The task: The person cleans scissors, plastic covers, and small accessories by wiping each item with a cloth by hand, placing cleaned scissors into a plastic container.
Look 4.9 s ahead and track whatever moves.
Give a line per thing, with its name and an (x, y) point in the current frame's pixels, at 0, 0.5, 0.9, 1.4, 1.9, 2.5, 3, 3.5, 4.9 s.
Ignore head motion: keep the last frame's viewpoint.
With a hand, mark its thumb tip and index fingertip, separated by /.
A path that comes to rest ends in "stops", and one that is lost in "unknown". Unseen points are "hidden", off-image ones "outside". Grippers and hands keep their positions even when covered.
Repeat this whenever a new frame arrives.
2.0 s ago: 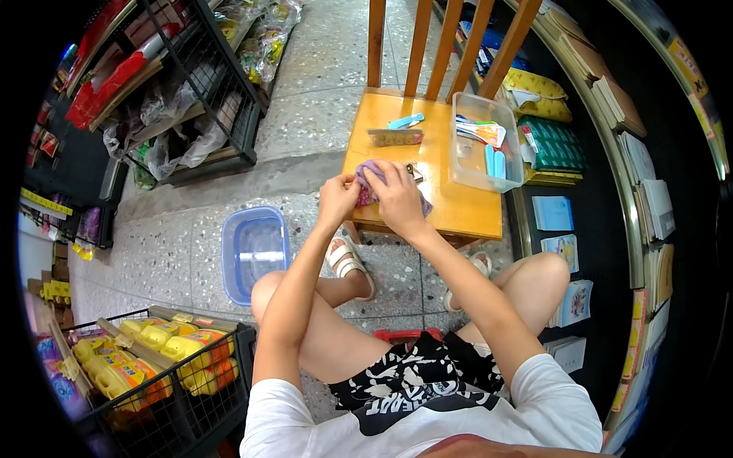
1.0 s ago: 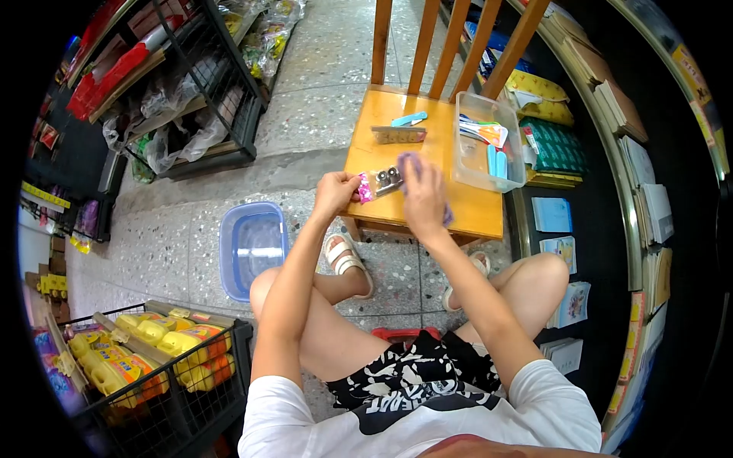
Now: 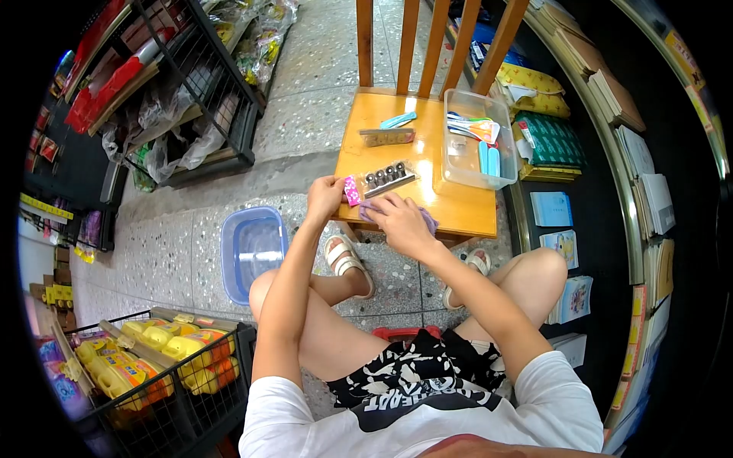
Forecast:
purple cloth: (400, 215) (434, 201) (389, 177) (423, 174) (407, 174) (413, 184) (428, 189) (435, 203) (435, 203)
packet of metal hooks with pink label: (383, 181) (384, 179) (374, 176) (387, 175) (379, 173) (378, 178) (380, 173) (391, 148) (458, 144)
left hand: (342, 180)/(346, 185) (349, 173)/(341, 172) (379, 185)/(370, 172) (381, 186)/(370, 168) (370, 181)/(366, 165) (374, 183)/(371, 172) (370, 181)/(366, 170) (391, 170)/(381, 156) (448, 124)/(451, 127)
right hand: (383, 224)/(371, 213) (429, 207)/(425, 187) (389, 185)/(381, 166) (416, 174)/(417, 154) (405, 179)/(397, 161) (403, 185)/(399, 173) (420, 188)/(421, 173) (407, 168)/(417, 147) (464, 148)/(464, 151)

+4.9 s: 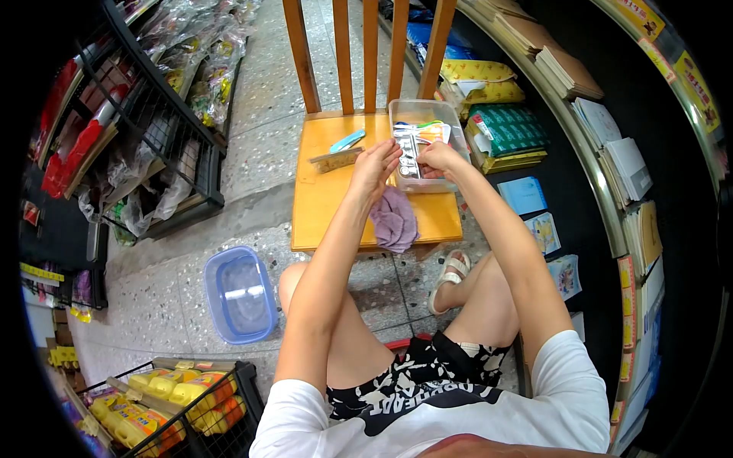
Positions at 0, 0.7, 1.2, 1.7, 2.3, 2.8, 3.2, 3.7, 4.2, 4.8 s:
purple cloth: (394, 218) (394, 218) (379, 204) (378, 200) (377, 199) (375, 201) (354, 204) (345, 209) (365, 189) (376, 204)
small scissors with light blue cover: (347, 141) (347, 141) (347, 141) (352, 136) (347, 184) (345, 199) (335, 207) (337, 204) (339, 202) (334, 208)
left hand: (389, 140)/(395, 140) (319, 157)/(310, 152) (334, 137)/(328, 135) (345, 142)/(341, 138) (343, 192)/(339, 189) (340, 207)/(332, 201) (330, 218)/(320, 207) (330, 217)/(322, 208) (329, 217)/(321, 210) (315, 215)/(313, 209)
right hand: (414, 158)/(414, 161) (409, 152)/(412, 144) (377, 226)/(375, 199) (377, 218)/(379, 208) (372, 214)/(373, 200) (375, 214)/(371, 192) (360, 211)/(350, 199) (344, 217)/(332, 204) (361, 193)/(359, 178) (374, 209)/(366, 198)

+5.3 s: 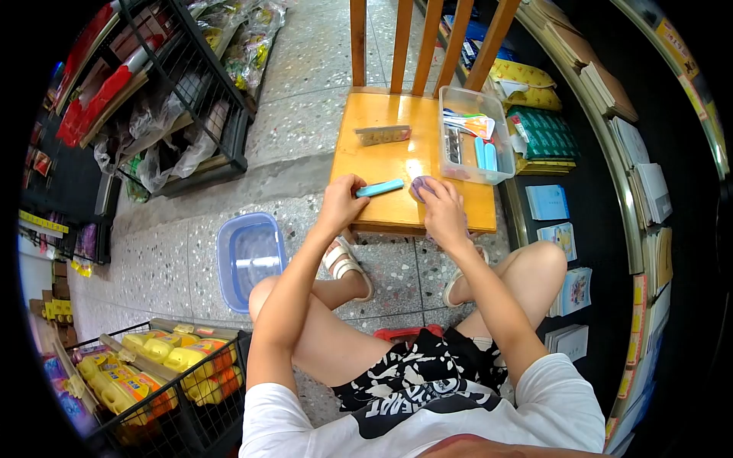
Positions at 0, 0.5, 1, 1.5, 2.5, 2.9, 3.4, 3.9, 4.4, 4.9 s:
purple cloth: (428, 196) (384, 191) (392, 188) (420, 185) (407, 184) (417, 187) (426, 204) stops
small scissors with light blue cover: (379, 189) (367, 192) (370, 189) (383, 185) (380, 186) (377, 187) (388, 171) (442, 140) (484, 129) (471, 151)
left hand: (366, 198)/(360, 186) (365, 197)/(360, 184) (367, 198)/(358, 188) (367, 198)/(358, 188) (369, 200)/(360, 191) (362, 197)/(352, 191) (371, 181)/(365, 171) (425, 149)/(419, 135) (470, 152)/(469, 141) (469, 158)/(474, 147)
right hand: (430, 205)/(422, 191) (389, 200)/(376, 187) (391, 197)/(381, 183) (419, 189)/(413, 174) (407, 193)/(400, 174) (415, 192)/(411, 173) (415, 178)/(414, 162) (467, 140)/(462, 132) (490, 112)/(486, 110) (469, 130)/(466, 128)

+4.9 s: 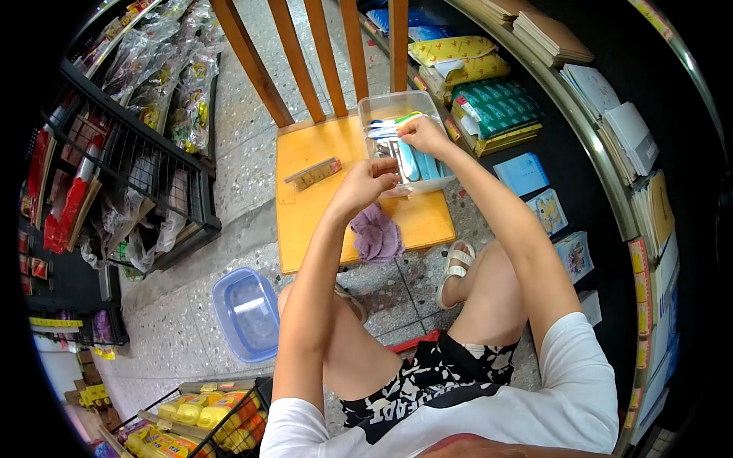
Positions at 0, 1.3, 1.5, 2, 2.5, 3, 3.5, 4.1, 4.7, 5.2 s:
purple cloth: (376, 234) (356, 214) (356, 210) (345, 171) (300, 176) (322, 264) (395, 292) (319, 224) (356, 210) (356, 208)
packet of metal hooks with pink label: (314, 173) (315, 173) (315, 173) (270, 177) (240, 198) (253, 196) (310, 194) (332, 202) (327, 206) (328, 207)
left hand: (395, 178)/(401, 162) (285, 174)/(283, 178) (287, 173)/(291, 182) (241, 194)/(247, 195) (215, 218)/(221, 218) (226, 215)/(231, 215) (281, 213)/(282, 210) (304, 229)/(298, 215) (306, 229)/(301, 217) (309, 234)/(298, 217)
right hand: (401, 137)/(398, 135) (356, 228)/(350, 206) (354, 221)/(348, 202) (335, 172)/(336, 157) (292, 174)/(276, 172) (324, 270)/(303, 278) (399, 291)/(377, 293) (325, 231)/(305, 220) (352, 223)/(338, 205) (355, 223)/(341, 202)

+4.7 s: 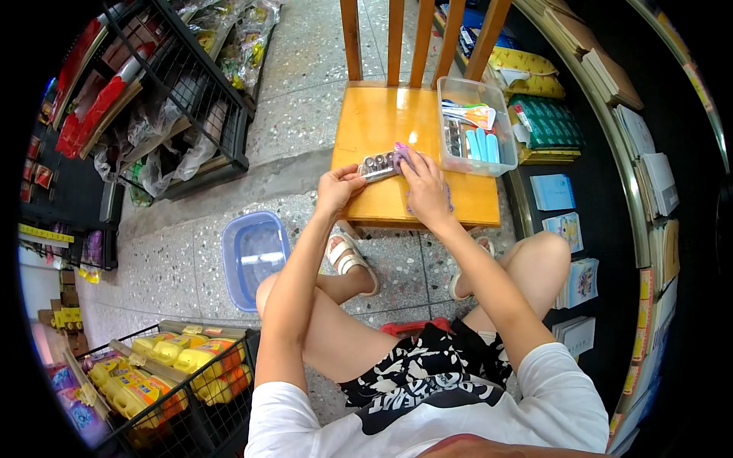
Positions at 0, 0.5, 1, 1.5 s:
purple cloth: (416, 174) (416, 173) (374, 171) (386, 180)
right hand: (413, 183)/(405, 162) (416, 183)/(409, 160) (375, 184)/(360, 168) (390, 197)/(372, 180)

